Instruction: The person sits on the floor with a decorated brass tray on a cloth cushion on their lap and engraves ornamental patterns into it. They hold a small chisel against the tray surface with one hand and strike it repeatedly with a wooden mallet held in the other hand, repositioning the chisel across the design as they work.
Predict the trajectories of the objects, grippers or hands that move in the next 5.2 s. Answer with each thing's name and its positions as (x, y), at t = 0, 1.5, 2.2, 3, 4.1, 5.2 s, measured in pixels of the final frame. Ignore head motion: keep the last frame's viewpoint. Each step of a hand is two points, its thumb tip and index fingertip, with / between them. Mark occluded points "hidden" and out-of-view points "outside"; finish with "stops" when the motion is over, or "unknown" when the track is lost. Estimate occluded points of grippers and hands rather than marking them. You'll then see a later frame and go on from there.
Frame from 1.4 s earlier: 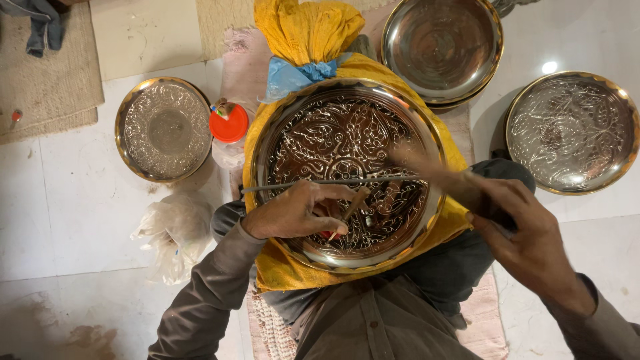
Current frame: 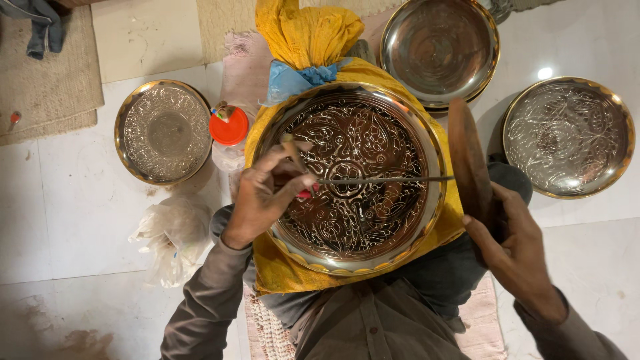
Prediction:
wooden mallet: (470, 168) (420, 143) (384, 140) (338, 108) (344, 122) (342, 101)
small wooden-handled chisel: (299, 163) (325, 166) stops
thin metal rod with bent ends: (360, 181) (338, 159) stops
left hand: (311, 181)/(309, 154) (335, 181)/(330, 156) (328, 182)/(318, 162) (329, 180)/(320, 172) stops
right hand: (466, 218)/(479, 184) (449, 179)/(446, 130) (438, 157)/(406, 125) (410, 133)/(366, 89) (409, 127)/(361, 101) (415, 127)/(379, 80)

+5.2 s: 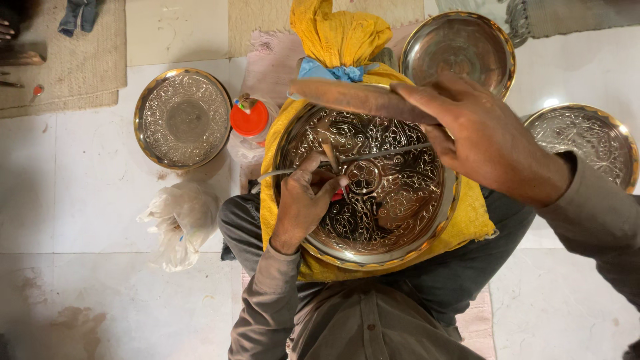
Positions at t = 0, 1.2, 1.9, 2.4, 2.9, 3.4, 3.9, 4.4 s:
wooden mallet: (365, 102) (369, 104) (374, 110) (376, 110) (373, 104) (382, 123) stops
left hand: (345, 180)/(335, 170) (346, 180)/(340, 161) (351, 181)/(348, 167) (346, 177)/(340, 161) (346, 179)/(340, 161) (347, 179)/(342, 158) stops
right hand: (433, 134)/(403, 85) (427, 136)/(404, 92) (436, 143)/(414, 97) (429, 140)/(422, 94) (417, 133)/(393, 91) (444, 133)/(403, 101) (449, 138)/(403, 102) (439, 137)/(409, 98)

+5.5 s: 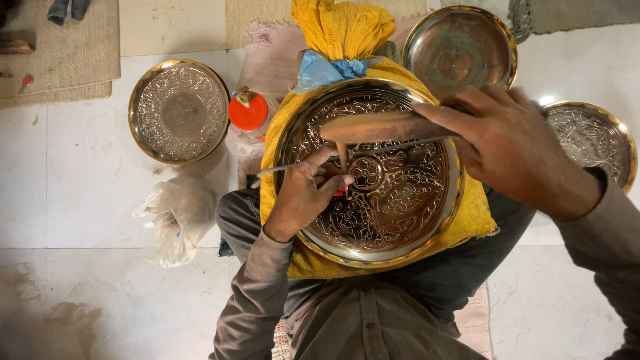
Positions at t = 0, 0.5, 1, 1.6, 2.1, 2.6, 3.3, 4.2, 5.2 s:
wooden mallet: (392, 127) (398, 125) (400, 112) (397, 130) (402, 127) (409, 114) (428, 102) (430, 103) (418, 118)
right hand: (460, 141)/(422, 107) (460, 145)/(428, 106) (455, 141)/(435, 94) (453, 146)/(426, 114) (457, 146)/(436, 109) (448, 150)/(438, 103) (450, 151)/(451, 100) (450, 152)/(455, 103) (449, 163)/(439, 118)

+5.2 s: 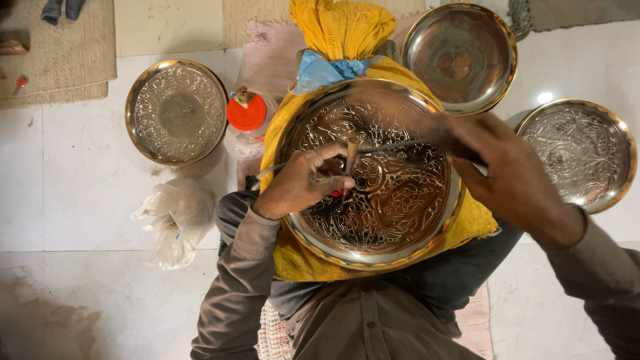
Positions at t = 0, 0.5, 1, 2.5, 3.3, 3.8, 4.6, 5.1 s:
wooden mallet: (418, 118) (404, 137) (404, 132) (412, 118) (399, 129) (397, 135) (400, 115) (409, 106)
right hand: (449, 163)/(439, 118) (455, 163)/(438, 125) (454, 159)/(433, 120) (448, 155)/(442, 110) (447, 156)/(430, 120) (447, 152)/(425, 117) (446, 146)/(438, 100) (442, 141)/(438, 93)

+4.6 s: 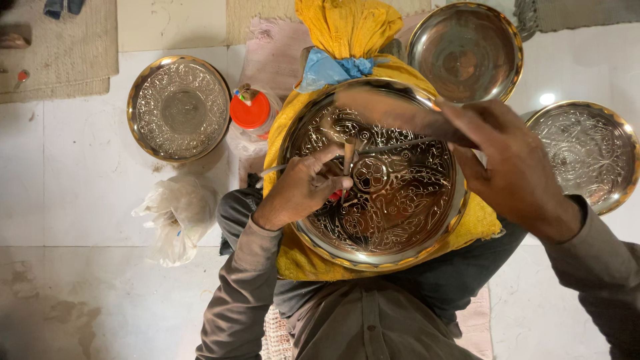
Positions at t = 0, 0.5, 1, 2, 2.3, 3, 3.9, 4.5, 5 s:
wooden mallet: (405, 115) (414, 106) (411, 108) (408, 113) (414, 127) (496, 184) (504, 129) (481, 197) (512, 192)
small wooden-handled chisel: (347, 164) (346, 164) (345, 166) (344, 168) (327, 155) (311, 140) (364, 178) (413, 187) (413, 189)
thin metal rod with bent ends: (360, 152) (360, 152) (360, 152) (360, 152) (360, 152) (376, 151) (353, 141) stops
left hand: (348, 183)/(348, 150) (348, 184)/(347, 152) (347, 185)/(347, 151) (349, 186)/(346, 154) (340, 172)/(331, 146) (329, 158)/(318, 134) (377, 201)/(379, 171) (403, 211)/(426, 173) (405, 212)/(425, 174)
right hand: (451, 147)/(444, 100) (448, 142)/(445, 93) (448, 145)/(448, 96) (440, 151)/(432, 113) (451, 167)/(445, 117) (468, 211)/(476, 196) (485, 156)/(486, 141) (490, 241)/(503, 196) (501, 230)/(518, 182)

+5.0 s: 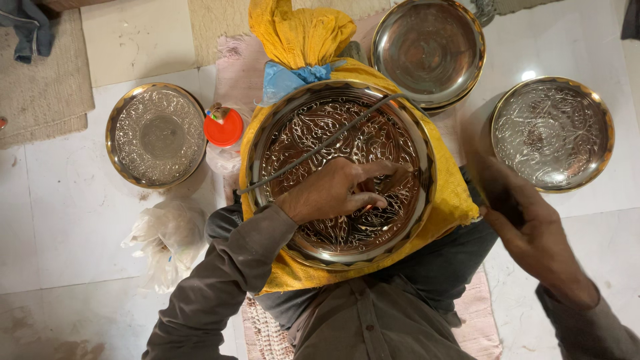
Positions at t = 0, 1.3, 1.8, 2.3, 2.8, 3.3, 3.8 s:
wooden mallet: (488, 175) (454, 172) (477, 174) (456, 174) (437, 158) (449, 102) (453, 104)
small wooden-handled chisel: (392, 184) (391, 185) (393, 184) (390, 186) (371, 174) stops
left hand: (387, 207)/(401, 168) (384, 206)/(400, 167) (386, 207)/(404, 168) (383, 207)/(400, 171) (376, 196)/(385, 151) stops
right hand: (483, 213)/(492, 164) (486, 205)/(484, 166) (484, 206)/(494, 162) (487, 207)/(482, 166) (464, 195)/(463, 153) (462, 171)/(466, 121) (457, 175)/(460, 131)

